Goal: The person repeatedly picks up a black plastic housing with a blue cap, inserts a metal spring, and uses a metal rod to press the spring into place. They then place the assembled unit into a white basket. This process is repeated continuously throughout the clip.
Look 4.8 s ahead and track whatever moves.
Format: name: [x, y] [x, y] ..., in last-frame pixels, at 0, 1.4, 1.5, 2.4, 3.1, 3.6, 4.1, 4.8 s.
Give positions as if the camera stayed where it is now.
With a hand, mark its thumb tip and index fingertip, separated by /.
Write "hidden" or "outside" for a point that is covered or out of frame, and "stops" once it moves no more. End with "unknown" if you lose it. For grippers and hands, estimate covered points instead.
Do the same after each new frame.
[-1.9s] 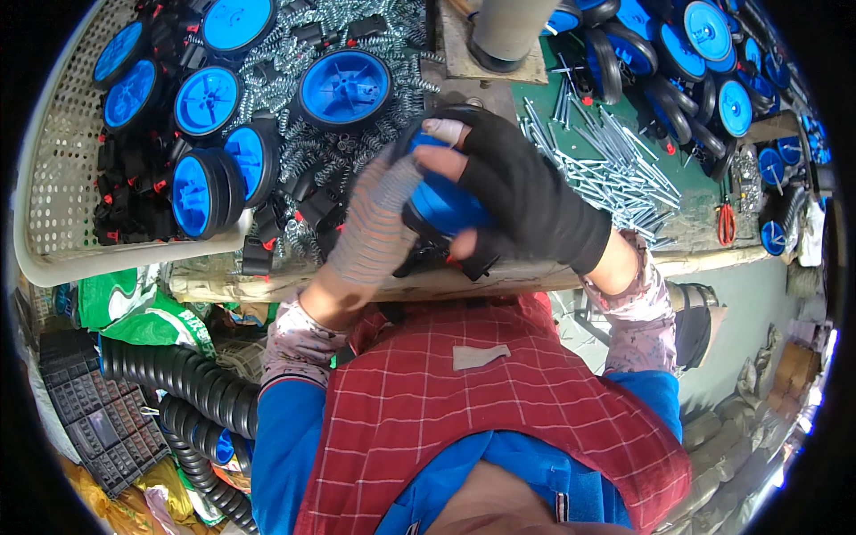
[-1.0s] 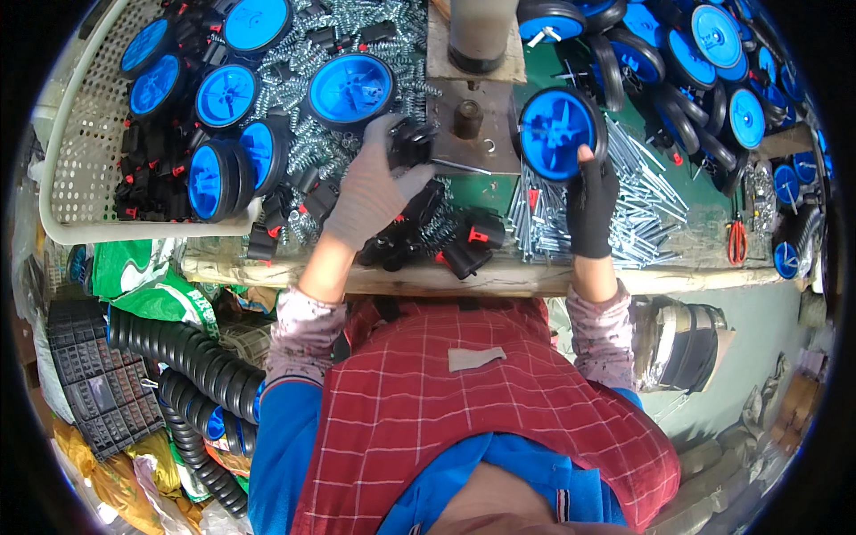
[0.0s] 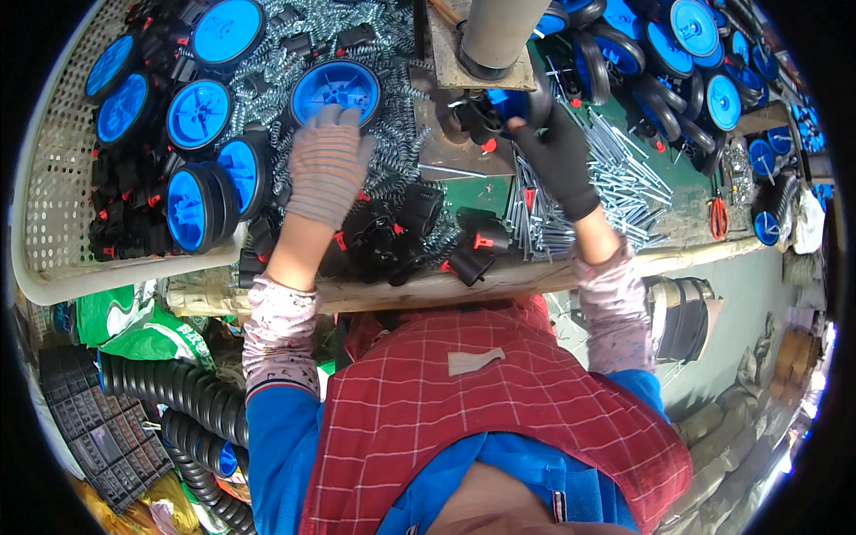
blue wheel with black tire: [334, 94] [449, 179] [471, 168] [545, 111] [512, 112] [575, 81] hidden hidden
blue wheel with black tire: [190, 209] [190, 209] [190, 209] [190, 209] [190, 209] [187, 205] [271, 108] [478, 185]
blue wheel with black tire: [223, 202] [223, 202] [223, 202] [223, 202] [223, 202] [219, 190] [301, 105] [308, 133]
metal axle rod: hidden hidden hidden [499, 104] [421, 101] hidden hidden hidden
black plastic housing with red tab: hidden hidden hidden [458, 119] [460, 120] [539, 95] hidden hidden
left hand: [372, 146]/[359, 115] [394, 164]/[430, 156] [419, 184]/[432, 161] [475, 119]/[459, 116] [449, 180]/[438, 147] [240, 202]/[197, 194] [297, 133]/[282, 109] [436, 162]/[448, 150]
right hand: [515, 119]/[534, 87] [473, 249]/[450, 163] [493, 222]/[483, 159] [539, 128]/[550, 110] [495, 141]/[531, 98] [591, 65]/[589, 48] [562, 157]/[563, 151] [462, 256]/[440, 159]

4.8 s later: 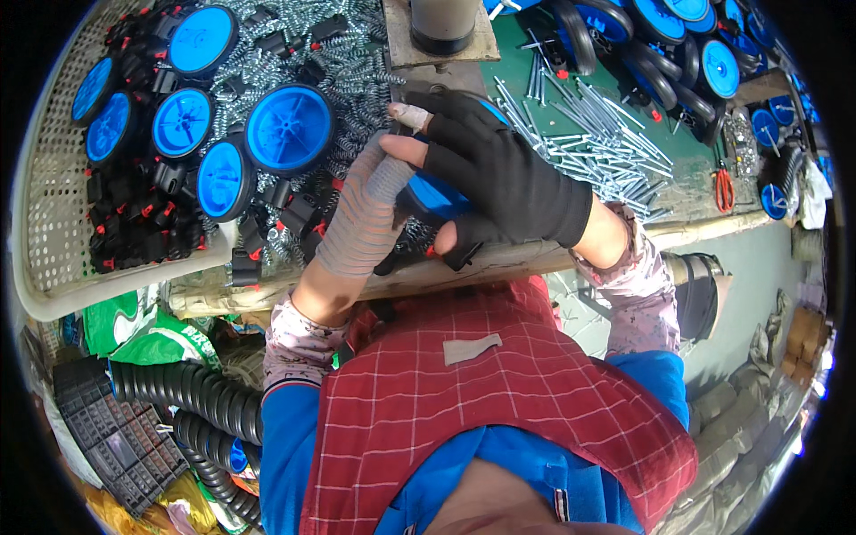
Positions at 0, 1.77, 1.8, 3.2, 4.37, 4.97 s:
blue wheel with black tire: [445, 167] [512, 88] [502, 88] hidden hidden hidden
blue wheel with black tire: [289, 128] [289, 128] [289, 128] [452, 160] [524, 83] [485, 90]
metal axle rod: hidden hidden hidden [474, 147] [493, 76] [412, 89]
black plastic housing with red tab: [456, 254] [456, 254] [456, 254] [456, 254] [433, 97] [432, 100]
left hand: [406, 148]/[421, 134] [459, 100]/[439, 97] [459, 100]/[439, 97] [423, 159]/[424, 144] [444, 102]/[434, 99] [454, 112]/[439, 104]
right hand: [437, 243]/[404, 144] [504, 105]/[520, 87] [496, 108]/[514, 84] [491, 167]/[482, 153] [538, 103]/[545, 86] [468, 122]/[508, 75]

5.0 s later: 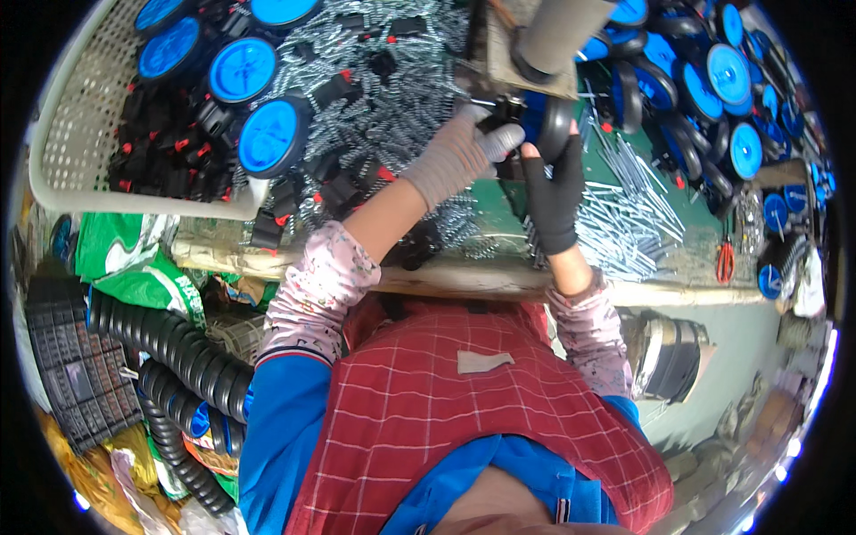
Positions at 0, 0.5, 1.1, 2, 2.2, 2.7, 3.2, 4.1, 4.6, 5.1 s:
blue wheel with black tire: [546, 123] [722, 96] hidden hidden hidden hidden hidden hidden hidden hidden
blue wheel with black tire: [273, 136] [273, 129] [478, 162] [517, 194] [581, 167] [580, 135] [552, 121] hidden hidden hidden
blue wheel with black tire: [242, 70] [242, 70] [242, 70] [242, 70] [242, 70] [242, 70] [242, 70] [287, 71] [510, 179] [507, 216]
metal axle rod: hidden hidden [559, 124] [496, 227] [550, 188] [558, 122] [521, 107] hidden hidden hidden
metal axle rod: hidden hidden hidden hidden hidden hidden hidden hidden [554, 159] [557, 178]
black plastic housing with red tab: hidden hidden hidden [339, 186] [342, 183] [507, 126] [502, 122] hidden hidden hidden
left hand: [519, 134]/[503, 123] [287, 165]/[269, 151] [442, 154]/[446, 143] [424, 242]/[430, 198] [344, 207]/[330, 174] [502, 134]/[495, 125] [498, 119]/[494, 121] [299, 71]/[274, 68] [477, 155]/[480, 147] [475, 247]/[489, 206]
right hand: [525, 147]/[569, 116] [674, 92]/[679, 75] [560, 140]/[568, 139] [537, 238]/[541, 178] [599, 194]/[603, 175] [587, 161]/[599, 143] [535, 144]/[568, 116] [562, 160]/[570, 160] [539, 170]/[559, 124] [520, 266]/[521, 208]

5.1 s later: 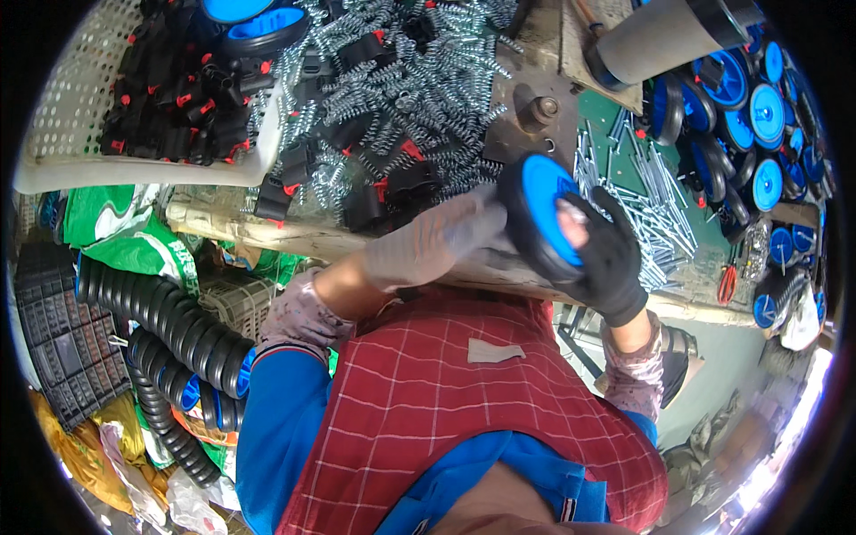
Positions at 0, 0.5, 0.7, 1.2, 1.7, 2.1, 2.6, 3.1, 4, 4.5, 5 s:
blue wheel with black tire: [544, 217] [602, 179] [616, 150] [616, 128] [615, 129] hidden hidden hidden hidden hidden hidden
blue wheel with black tire: outside outside outside outside outside outside [678, 215] [583, 183] [684, 170] [633, 124] [774, 154]
blue wheel with black tire: [235, 5] [235, 5] [235, 5] [235, 5] [235, 5] [235, 5] [235, 5] [235, 5] [235, 5] [235, 5] outside
metal axle rod: [592, 179] [588, 190] [592, 132] [575, 107] hidden hidden hidden hidden hidden hidden hidden
metal axle rod: hidden hidden hidden hidden hidden [635, 159] [587, 177] [588, 150] [589, 113] [538, 86] hidden
black plastic housing with red tab: [413, 179] [410, 173] [527, 129] [550, 108] [574, 126] hidden hidden hidden hidden hidden hidden
left hand: [512, 249]/[527, 203] [403, 203]/[400, 159] [522, 174]/[512, 134] [567, 123]/[550, 125] outside outside [518, 164]/[510, 136] [473, 194]/[479, 172] [571, 118]/[546, 125] [422, 12]/outside outside
right hand: [545, 265]/[558, 208] [627, 195]/[615, 188] [628, 174]/[628, 156] [586, 142]/[617, 122] [632, 132]/[641, 129] [637, 183]/[635, 171] [584, 181]/[605, 157] [543, 224]/[553, 165] [623, 150]/[629, 138] [573, 141]/[622, 118] [752, 148]/[750, 127]

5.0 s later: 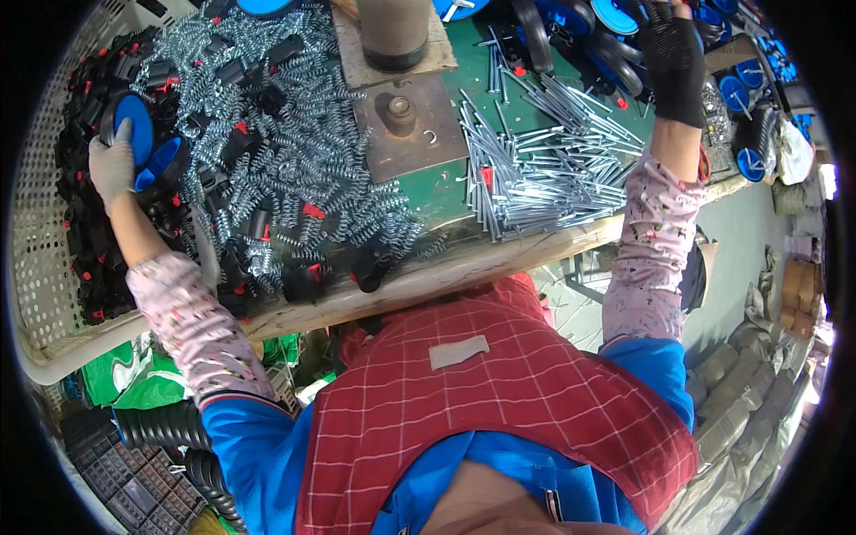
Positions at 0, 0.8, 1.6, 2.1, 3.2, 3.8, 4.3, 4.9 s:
blue wheel with black tire: [130, 131] [415, 187] [512, 127] [498, 96] [648, 1] hidden hidden hidden
blue wheel with black tire: [160, 166] [160, 166] [160, 166] [160, 166] [147, 154] [417, 183] [412, 219] [421, 251]
metal axle rod: hidden [461, 156] [501, 130] [460, 92] hidden hidden hidden hidden
black plastic housing with red tab: [372, 267] hidden [386, 245] [405, 108] hidden hidden hidden hidden
left hand: [132, 116]/[108, 130] [381, 189]/[383, 157] [386, 267]/[366, 224] [416, 127]/[419, 129] [160, 169]/[137, 171] [390, 196]/[385, 180] [402, 217]/[395, 195] [400, 270]/[420, 239]
right hand: [641, 20]/outside [450, 181]/[443, 129] [546, 131]/[535, 121] [517, 105]/[508, 101] [617, 10]/outside [467, 96]/[480, 94] [423, 208]/[394, 198] [477, 289]/[417, 245]

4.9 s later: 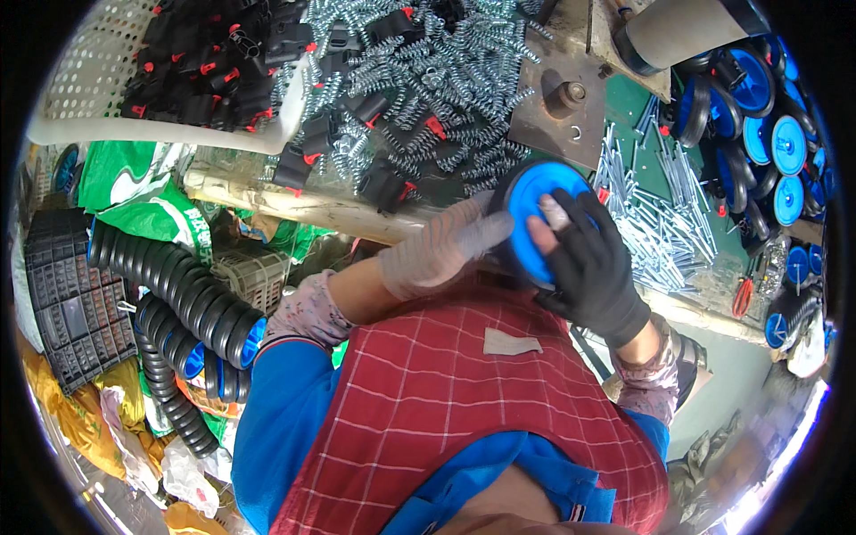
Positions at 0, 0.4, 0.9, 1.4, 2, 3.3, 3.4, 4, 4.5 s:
blue wheel with black tire: [546, 223] [651, 178] [662, 154] [661, 132] [621, 116] [788, 146] [767, 137] hidden hidden
blue wheel with black tire: outside outside outside outside outside [407, 69] [404, 92] [484, 132] [536, 166]
blue wheel with black tire: hidden hidden hidden hidden hidden [489, 47] [485, 69] [437, 98] [437, 98]
metal axle rod: hidden hidden [624, 135] [619, 99] [554, 70] hidden hidden hidden hidden
black plastic housing with red tab: [388, 189] [392, 183] [571, 188] [580, 98] [578, 96] hidden hidden hidden hidden
left hand: [520, 229]/[538, 212] [374, 207]/[407, 174] [558, 198]/[569, 183] [589, 110]/[578, 115] [593, 110]/[575, 116] [402, 47]/outside [395, 78]/[376, 27] [469, 123]/[451, 98] [519, 152]/[512, 131]
right hand: [547, 286]/[535, 215] [644, 206]/[672, 176] [666, 176]/[662, 170] [664, 149]/[659, 140] [601, 124]/[624, 110] [758, 147]/[759, 139] [752, 140]/[752, 131] [644, 189]/[645, 184] [570, 177]/[592, 138]

